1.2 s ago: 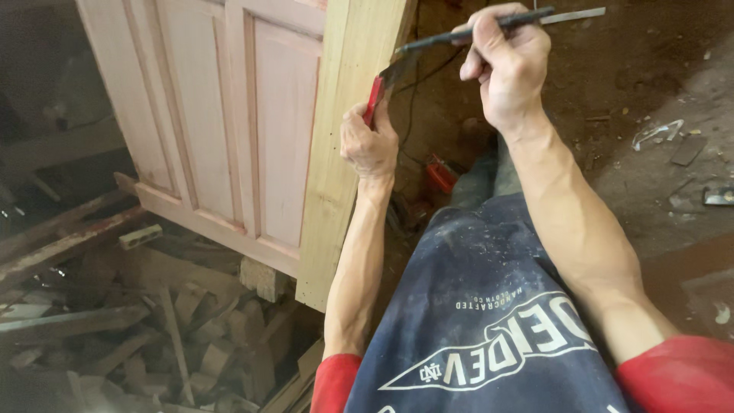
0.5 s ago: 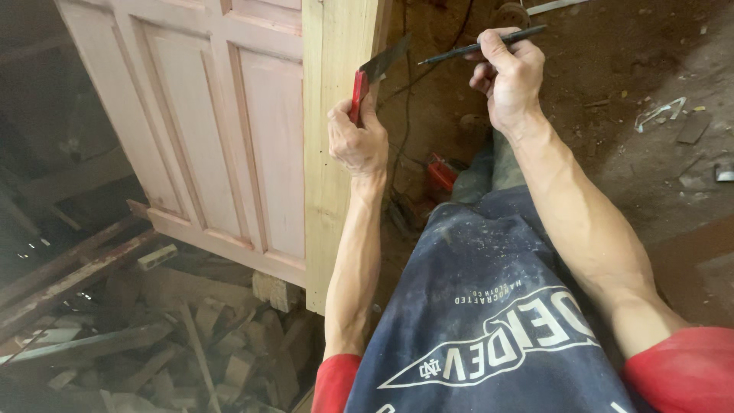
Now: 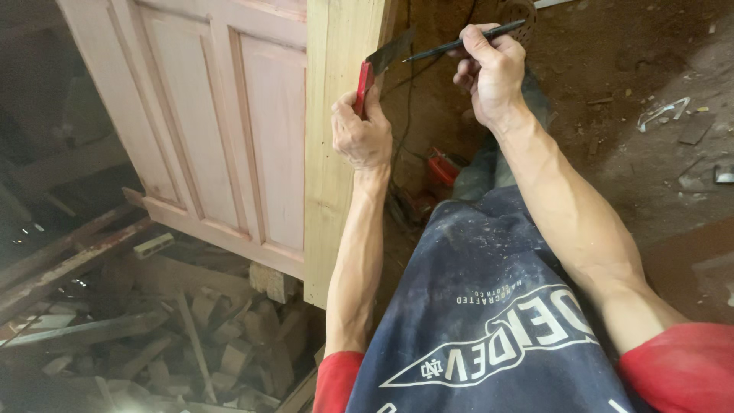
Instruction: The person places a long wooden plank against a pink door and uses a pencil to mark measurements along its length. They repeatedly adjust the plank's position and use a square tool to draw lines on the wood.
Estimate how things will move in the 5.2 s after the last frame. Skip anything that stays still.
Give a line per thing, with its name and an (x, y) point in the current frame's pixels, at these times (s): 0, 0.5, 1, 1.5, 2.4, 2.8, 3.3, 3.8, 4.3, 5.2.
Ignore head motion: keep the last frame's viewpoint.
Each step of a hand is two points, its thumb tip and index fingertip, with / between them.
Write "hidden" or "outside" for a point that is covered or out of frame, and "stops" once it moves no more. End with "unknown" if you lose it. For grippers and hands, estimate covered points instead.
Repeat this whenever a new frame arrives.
black pencil: (464, 41) (463, 45) (457, 43) (451, 35) (438, 40) (444, 40) (479, 30) (481, 35) (478, 37) (428, 29)
right hand: (472, 29)/(466, 37) (473, 33)/(466, 41) (469, 29)/(463, 36) (464, 21)/(457, 31) (452, 25)/(447, 34) (447, 32)/(440, 40) (485, 18)/(481, 27) (489, 21)/(483, 28) (486, 23)/(481, 30) (444, 11)/(439, 22)

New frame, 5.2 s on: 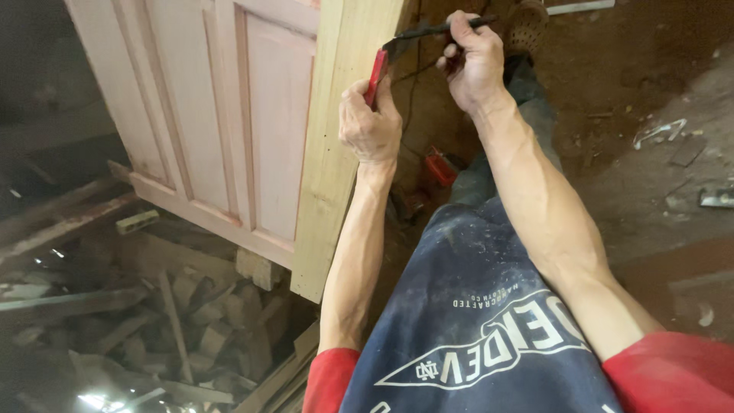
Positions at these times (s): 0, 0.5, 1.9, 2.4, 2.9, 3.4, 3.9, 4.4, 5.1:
try square with red handle: (384, 55) (389, 52) (365, 219) (290, 227) (286, 245) (315, 249) (324, 251) stops
black pencil: (445, 28) (478, 14) hidden (259, 217) (256, 239) (296, 246) (307, 251) stops
left hand: (386, 76)/(370, 82) (387, 70)/(376, 81) (391, 221)/(386, 209) (394, 227)/(389, 223) (421, 215)/(421, 213) (334, 235)/(346, 240) (309, 234)/(328, 251) (309, 232)/(326, 250) (314, 228)/(326, 249)
right hand: (463, 11)/(457, 21) (468, 6)/(470, 11) (371, 233)/(374, 205) (275, 216)/(280, 212) (269, 234)/(273, 229) (303, 245)/(299, 241) (315, 249)/(311, 246) stops

